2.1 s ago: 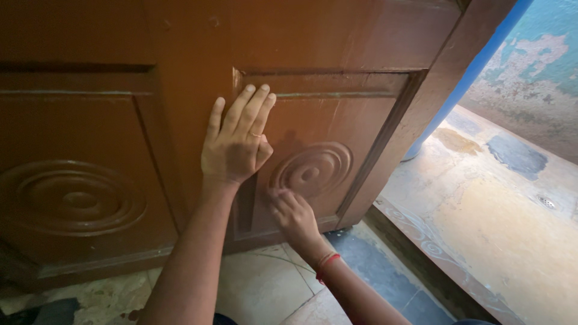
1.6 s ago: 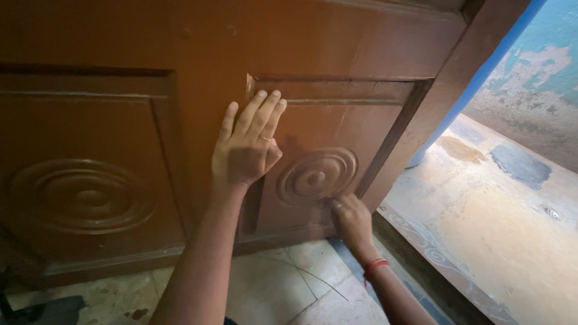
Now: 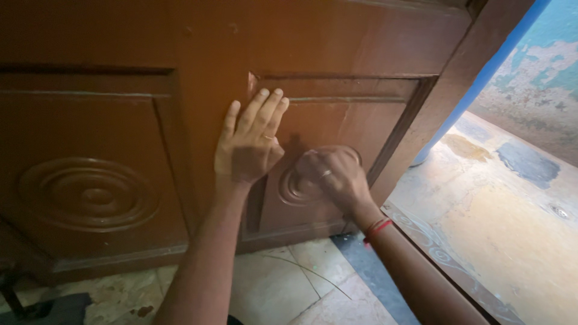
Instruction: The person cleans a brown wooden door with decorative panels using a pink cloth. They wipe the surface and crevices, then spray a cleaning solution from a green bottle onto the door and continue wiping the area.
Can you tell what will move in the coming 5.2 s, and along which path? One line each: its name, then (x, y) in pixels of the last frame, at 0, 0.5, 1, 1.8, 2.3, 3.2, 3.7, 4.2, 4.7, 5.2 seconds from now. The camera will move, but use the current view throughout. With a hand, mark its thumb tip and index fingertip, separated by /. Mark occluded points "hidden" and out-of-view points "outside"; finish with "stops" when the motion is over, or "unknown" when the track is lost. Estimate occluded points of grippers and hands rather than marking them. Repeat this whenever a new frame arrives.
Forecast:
pink cloth: (312, 165) (358, 186) (328, 214) (319, 164) (322, 159) (355, 191) (335, 156) (334, 210) (342, 158) (308, 204)
right hand: (315, 164)/(307, 155) (358, 175)/(365, 182) (339, 200)/(329, 199) (324, 158)/(323, 153) (326, 164)/(324, 153) (359, 176)/(358, 175) (339, 165)/(340, 151) (343, 200)/(341, 200) (342, 161)/(352, 153) (315, 207)/(312, 198)

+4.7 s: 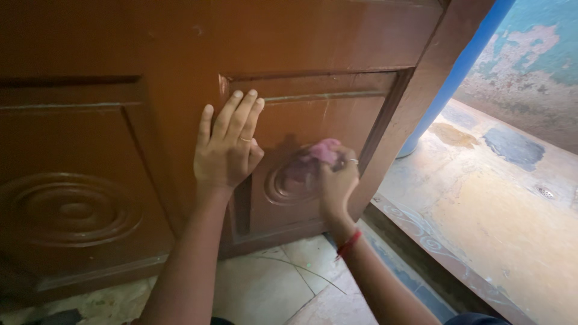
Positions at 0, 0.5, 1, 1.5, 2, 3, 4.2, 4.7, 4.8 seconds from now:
pink cloth: (323, 153) (293, 202) (315, 168) (289, 171) (295, 163) (319, 156) (324, 153) (322, 153) (316, 155)
right hand: (324, 156)/(332, 148) (301, 205)/(297, 196) (320, 164)/(323, 153) (294, 180)/(286, 169) (304, 175)/(294, 162) (325, 172)/(314, 153) (320, 167)/(320, 152) (321, 165)/(318, 149) (318, 168)/(311, 152)

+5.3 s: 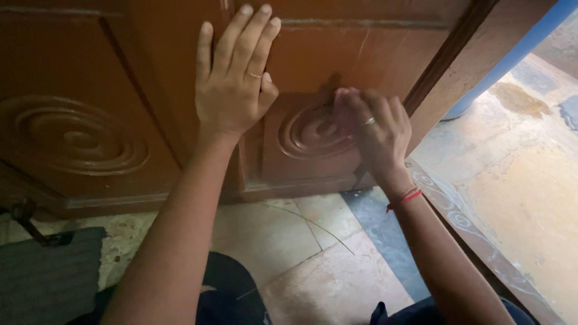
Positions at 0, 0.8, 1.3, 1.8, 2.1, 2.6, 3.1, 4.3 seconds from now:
pink cloth: (344, 104) (350, 109) (333, 121) (345, 120) (344, 115) (347, 126) (339, 119) (371, 103)
right hand: (347, 110)/(346, 94) (334, 128)/(327, 116) (332, 144)/(331, 126) (311, 146)/(319, 113) (329, 140)/(313, 118) (341, 137)/(347, 115) (342, 122)/(339, 108) (359, 114)/(363, 106)

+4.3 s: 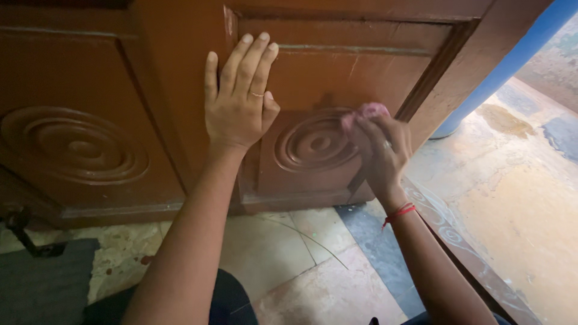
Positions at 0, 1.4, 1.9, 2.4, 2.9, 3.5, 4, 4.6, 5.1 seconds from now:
pink cloth: (363, 118) (322, 128) (342, 131) (345, 114) (332, 116) (326, 167) (324, 122) (338, 165) (320, 125)
right hand: (352, 128)/(355, 121) (322, 159)/(306, 138) (344, 145)/(346, 124) (341, 127)/(341, 113) (330, 144)/(324, 137) (320, 167)/(325, 158) (326, 140)/(321, 123) (340, 170)/(334, 163) (316, 156)/(310, 138)

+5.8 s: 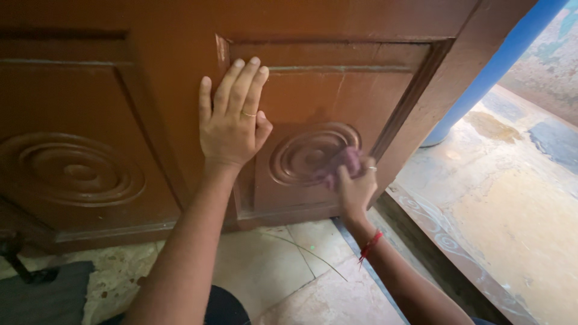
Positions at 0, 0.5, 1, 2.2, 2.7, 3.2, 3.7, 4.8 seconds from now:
pink cloth: (344, 165) (287, 157) (351, 155) (396, 115) (391, 124) (380, 141) (401, 105) (415, 144)
left hand: (259, 107)/(261, 67) (259, 109)/(262, 69) (257, 108)/(260, 68) (259, 106)/(262, 67) (257, 107)/(260, 67) (256, 105)/(260, 68) (258, 106)/(261, 67) (52, 224)/(33, 201)
right hand: (342, 168)/(352, 159) (289, 173)/(281, 160) (347, 162)/(344, 154) (404, 127)/(404, 111) (392, 123)/(406, 102) (380, 133)/(392, 115) (402, 111)/(411, 88) (433, 141)/(437, 142)

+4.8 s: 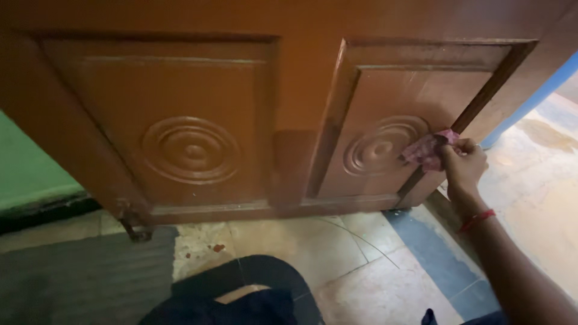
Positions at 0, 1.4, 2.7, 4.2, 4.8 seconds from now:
pink cloth: (430, 150) (365, 172) (377, 176) (385, 166) (391, 198)
green spray bottle: hidden (294, 174) (304, 123) (349, 110) (407, 130)
left hand: (132, 226)/(115, 208) (308, 120)/(307, 116) (355, 100)/(349, 100) (395, 91)/(392, 86) (434, 101)/(421, 99)
right hand: (446, 147)/(449, 147) (375, 170)/(377, 168) (381, 172)/(382, 170) (394, 172)/(393, 166) (391, 178)/(393, 149)

